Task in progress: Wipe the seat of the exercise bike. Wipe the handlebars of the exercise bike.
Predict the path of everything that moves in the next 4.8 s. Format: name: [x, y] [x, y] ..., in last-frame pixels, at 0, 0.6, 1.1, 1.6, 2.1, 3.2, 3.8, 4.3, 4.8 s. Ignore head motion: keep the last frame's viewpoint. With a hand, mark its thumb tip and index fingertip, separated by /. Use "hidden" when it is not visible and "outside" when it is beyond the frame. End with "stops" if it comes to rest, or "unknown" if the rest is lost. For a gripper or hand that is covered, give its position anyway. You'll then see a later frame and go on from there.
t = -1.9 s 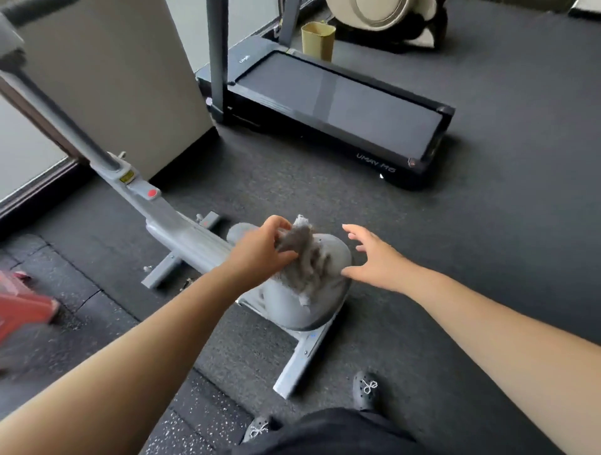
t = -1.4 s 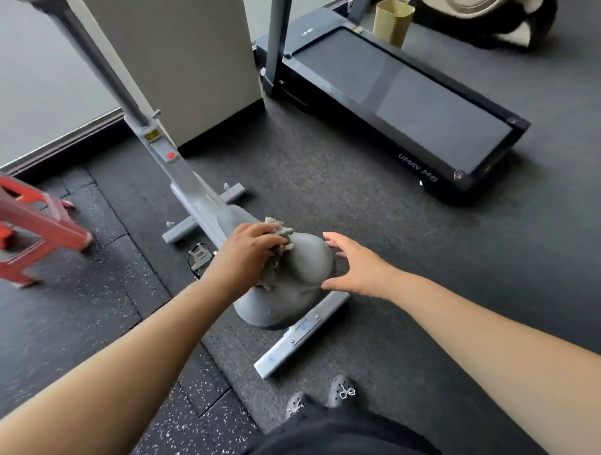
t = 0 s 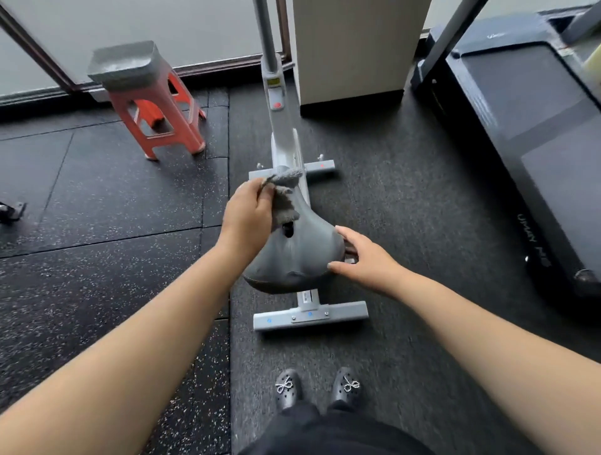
gray rag: [282, 197] [271, 225] [258, 202] [280, 171] [297, 180] [263, 256] [271, 211] [253, 160] [401, 138]
left hand: [265, 185]/[272, 191] [260, 221]/[261, 214] [260, 205]/[258, 212] [301, 182]/[296, 161] [300, 171]/[299, 170] [257, 266]/[264, 238] [271, 210]/[267, 201] [256, 161]/[251, 157] [410, 134]/[393, 137]
right hand: [327, 266]/[331, 227] [314, 259]/[328, 218] [310, 259]/[328, 216] [309, 259]/[327, 215] [310, 260]/[338, 221] [340, 233]/[339, 223] [325, 247]/[336, 224] [373, 222]/[380, 202] [500, 178]/[493, 164]

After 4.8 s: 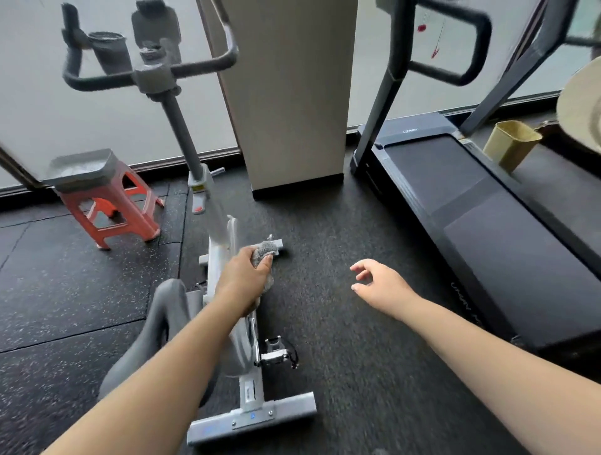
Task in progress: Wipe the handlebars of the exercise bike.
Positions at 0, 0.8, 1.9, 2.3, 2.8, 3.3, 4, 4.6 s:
gray rag: [264, 256] [307, 153] [231, 43] [212, 22] [233, 35] [229, 30] [225, 27] [234, 34]
left hand: [267, 254]/[260, 254] [314, 156]/[307, 144] [218, 31]/[215, 27] [211, 16]/[206, 15] [241, 34]/[230, 38] [228, 33]/[230, 40] [224, 33]/[216, 31] [230, 28]/[232, 32]
right hand: [353, 286]/[350, 272] [347, 156]/[346, 151] [246, 39]/[245, 33] [239, 24]/[237, 18] [237, 14]/[231, 10] [234, 14]/[224, 10] [231, 2]/outside outside

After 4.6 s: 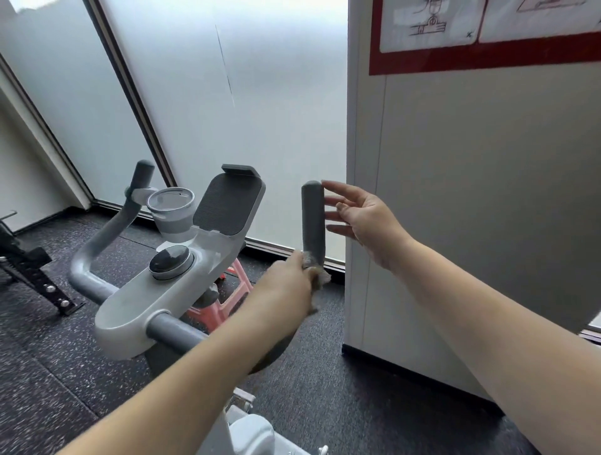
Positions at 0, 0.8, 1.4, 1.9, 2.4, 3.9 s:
gray rag: [315, 276] [313, 251] [308, 296] [243, 312] [208, 324] [164, 280]
left hand: [310, 265]/[313, 269] [321, 250]/[309, 242] [313, 306]/[300, 274] [239, 316]/[249, 294] [203, 329]/[219, 307] [159, 290]/[172, 278]
right hand: [338, 203]/[320, 185] [304, 223]/[317, 182] [302, 263]/[304, 263] [276, 312]/[311, 268] [277, 314]/[314, 270] [209, 325]/[227, 314]

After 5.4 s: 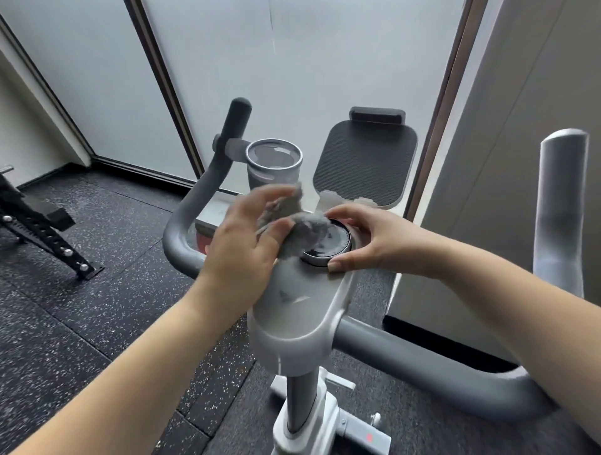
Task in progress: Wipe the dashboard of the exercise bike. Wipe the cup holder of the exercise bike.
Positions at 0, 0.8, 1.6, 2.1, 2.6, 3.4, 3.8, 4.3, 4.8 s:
gray rag: [294, 226] [285, 198] [353, 239] [352, 239] [322, 222] [242, 205] [258, 264] [230, 266] [196, 228]
left hand: [289, 218]/[297, 191] [295, 208]/[292, 181] [334, 249]/[353, 238] [323, 239]/[351, 239] [305, 221]/[331, 214] [232, 204]/[249, 180] [255, 282]/[273, 262] [226, 271]/[242, 257] [198, 226]/[192, 196]
right hand: [324, 266]/[319, 215] [325, 268]/[319, 217] [327, 268]/[318, 221] [329, 269]/[317, 221] [327, 265]/[317, 219] [329, 261]/[322, 219] [296, 167]/[290, 150] [262, 153]/[266, 129] [253, 173]/[268, 133]

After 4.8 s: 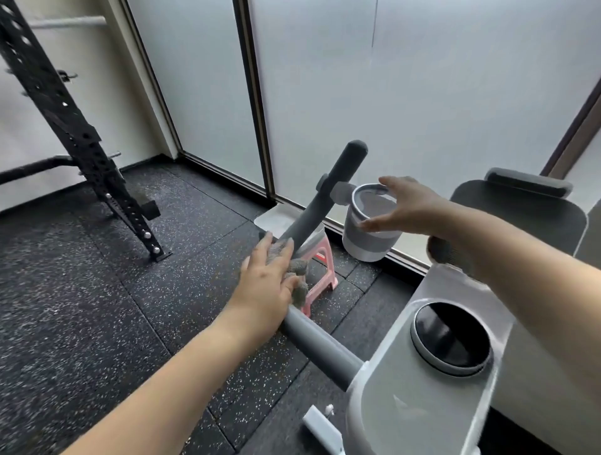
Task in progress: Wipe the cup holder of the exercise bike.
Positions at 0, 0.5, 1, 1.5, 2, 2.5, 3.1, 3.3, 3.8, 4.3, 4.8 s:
gray rag: [289, 272] [327, 210] [320, 216] [317, 159] [369, 135] [368, 141] [332, 144] [338, 158] [319, 213] [276, 275] [307, 254]
left hand: [292, 271]/[291, 236] [330, 202]/[315, 184] [326, 210]/[311, 192] [324, 153]/[311, 148] [377, 118]/[370, 127] [379, 145]/[376, 141] [334, 149]/[330, 115] [340, 168]/[329, 159] [318, 222]/[322, 169] [269, 275]/[290, 249] [299, 258]/[310, 208]
right hand: [359, 223]/[377, 178] [359, 224]/[375, 181] [359, 227]/[372, 184] [359, 229]/[372, 187] [358, 228]/[373, 186] [359, 228]/[374, 186] [359, 227]/[374, 186] [359, 227]/[373, 187] [360, 225]/[375, 184] [359, 225]/[375, 184] [347, 201]/[349, 212]

